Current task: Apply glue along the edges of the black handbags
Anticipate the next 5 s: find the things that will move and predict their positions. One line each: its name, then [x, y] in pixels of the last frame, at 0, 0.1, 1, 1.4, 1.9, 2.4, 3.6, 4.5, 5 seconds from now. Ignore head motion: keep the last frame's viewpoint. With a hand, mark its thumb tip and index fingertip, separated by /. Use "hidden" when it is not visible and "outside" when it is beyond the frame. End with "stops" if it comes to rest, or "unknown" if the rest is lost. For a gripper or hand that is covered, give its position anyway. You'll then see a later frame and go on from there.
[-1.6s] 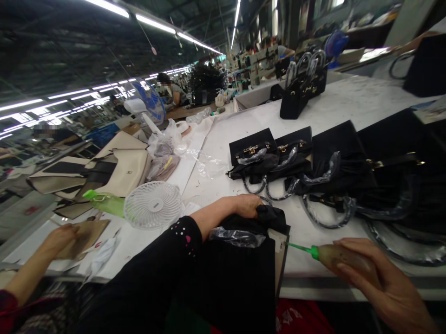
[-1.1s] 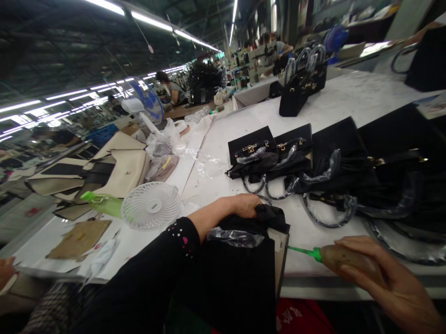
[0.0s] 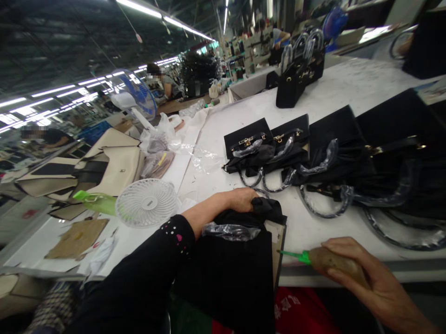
black handbag with plastic-wrapped handles: [232, 263] [232, 263] [243, 205] [242, 203] [242, 199] [243, 199] [242, 202] [240, 206] [240, 207]
amber glue bottle with green nozzle: [334, 264] [331, 276] [328, 233] [328, 214] [322, 206] [321, 212] [322, 217] [320, 220] [320, 225]
left hand: [253, 213]/[253, 213] [253, 213]/[254, 213] [238, 182]/[251, 178] [241, 177]/[252, 169] [243, 171]/[254, 165] [242, 173]/[255, 165] [246, 180]/[255, 169] [247, 186]/[253, 175] [247, 191]/[252, 180]
right hand: [329, 269]/[324, 253] [328, 270]/[323, 254] [324, 237]/[324, 218] [323, 219]/[326, 201] [317, 213]/[315, 197] [314, 216]/[315, 201] [313, 215]/[315, 209] [317, 224]/[317, 213] [314, 226]/[314, 213]

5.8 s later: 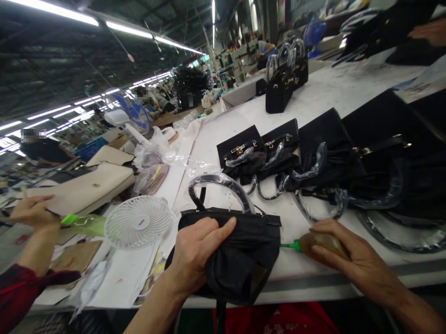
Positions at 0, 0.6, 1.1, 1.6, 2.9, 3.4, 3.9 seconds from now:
black handbag with plastic-wrapped handles: [229, 252] [230, 259] [233, 261] stops
amber glue bottle with green nozzle: [321, 247] [321, 251] [325, 255] [327, 256] [330, 262] [329, 267] [331, 259]
left hand: [227, 238]/[236, 220] [223, 255]/[231, 233] [222, 262]/[228, 239] [223, 262]/[230, 239] [222, 266]/[229, 241] stops
right hand: [312, 242]/[310, 231] [316, 248]/[314, 238] [317, 248]/[314, 238] [319, 255]/[318, 245] [321, 253]/[319, 247] [321, 255]/[320, 250] [323, 254]/[323, 244]

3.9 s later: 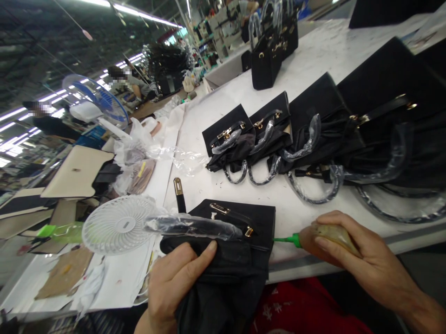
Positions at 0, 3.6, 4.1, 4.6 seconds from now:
black handbag with plastic-wrapped handles: [221, 263] [224, 278] [223, 272] [222, 270]
amber glue bottle with green nozzle: [326, 242] hidden [334, 271] [328, 262]
left hand: [208, 274]/[216, 243] [219, 269]/[226, 247] [219, 268]/[223, 242] [218, 267]/[223, 241]

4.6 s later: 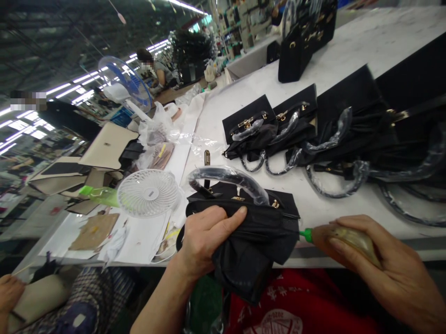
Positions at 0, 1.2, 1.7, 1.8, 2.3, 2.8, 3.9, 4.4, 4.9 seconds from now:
black handbag with plastic-wrapped handles: [242, 232] [230, 229] [206, 225] [212, 219] [210, 194] [230, 183] [216, 183] [208, 188] [206, 195]
amber glue bottle with green nozzle: [341, 244] hidden hidden outside [278, 95] [234, 120] [232, 146] [206, 154] [205, 151]
left hand: [238, 230]/[245, 209] [232, 223]/[237, 213] [247, 280]/[234, 275] [242, 282]/[216, 280] [217, 251]/[191, 250] [226, 243]/[204, 243] unknown

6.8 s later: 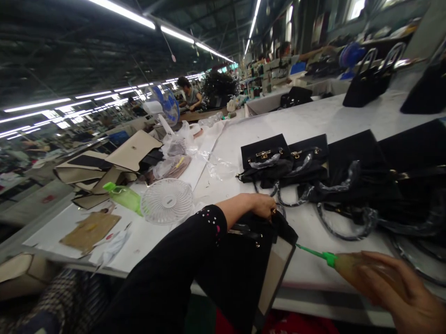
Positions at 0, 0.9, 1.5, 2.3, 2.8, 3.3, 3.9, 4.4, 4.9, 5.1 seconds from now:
black handbag with plastic-wrapped handles: [244, 264] [246, 266] [247, 266] [248, 265] [246, 263] [240, 246] [240, 247] [240, 247] [241, 248] [237, 246]
amber glue bottle with green nozzle: [362, 274] [354, 276] [347, 288] [344, 295] [336, 322] [332, 273] [331, 283] [333, 300] [333, 302] [330, 297]
left hand: [269, 223]/[270, 220] [271, 224]/[271, 220] [271, 225]/[271, 220] [271, 224]/[271, 220] [269, 221]/[270, 216] [262, 209]/[260, 204] [262, 209]/[260, 204] [262, 209]/[260, 204] [262, 207]/[260, 205] [259, 201]/[256, 201]
right hand: [363, 268]/[363, 257] [351, 280]/[347, 261] [345, 294]/[339, 275] [342, 308]/[335, 288] [338, 325]/[328, 301] [332, 277]/[329, 262] [332, 294]/[325, 277] [330, 302]/[324, 282] [325, 290]/[322, 284] [325, 289]/[321, 282]

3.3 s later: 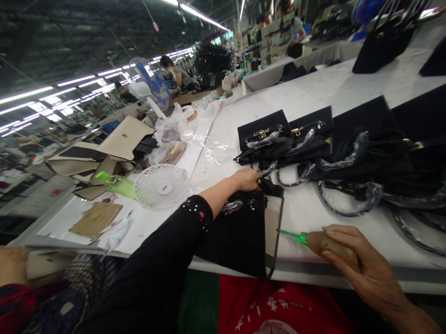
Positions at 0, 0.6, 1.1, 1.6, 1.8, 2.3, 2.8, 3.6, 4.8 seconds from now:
black handbag with plastic-wrapped handles: [239, 227] [239, 228] [240, 228] [240, 229] [236, 228] [240, 214] [237, 225] [234, 240] [242, 251]
amber glue bottle with green nozzle: [330, 249] [328, 258] [329, 274] [330, 275] [327, 271] [332, 234] [331, 230] [332, 234] [346, 257]
left hand: [261, 191]/[258, 186] [261, 191]/[258, 186] [261, 191]/[258, 186] [261, 189]/[258, 187] [257, 183]/[254, 184] [238, 187]/[241, 188] [235, 202]/[241, 202] [229, 218]/[243, 212] [227, 236]/[240, 231]
right hand: [329, 253]/[327, 239] [328, 268]/[322, 253] [326, 275]/[321, 258] [322, 265]/[318, 259] [322, 264]/[318, 257] [328, 235]/[326, 221] [326, 228]/[324, 219] [331, 237]/[327, 226] [341, 255]/[338, 241]

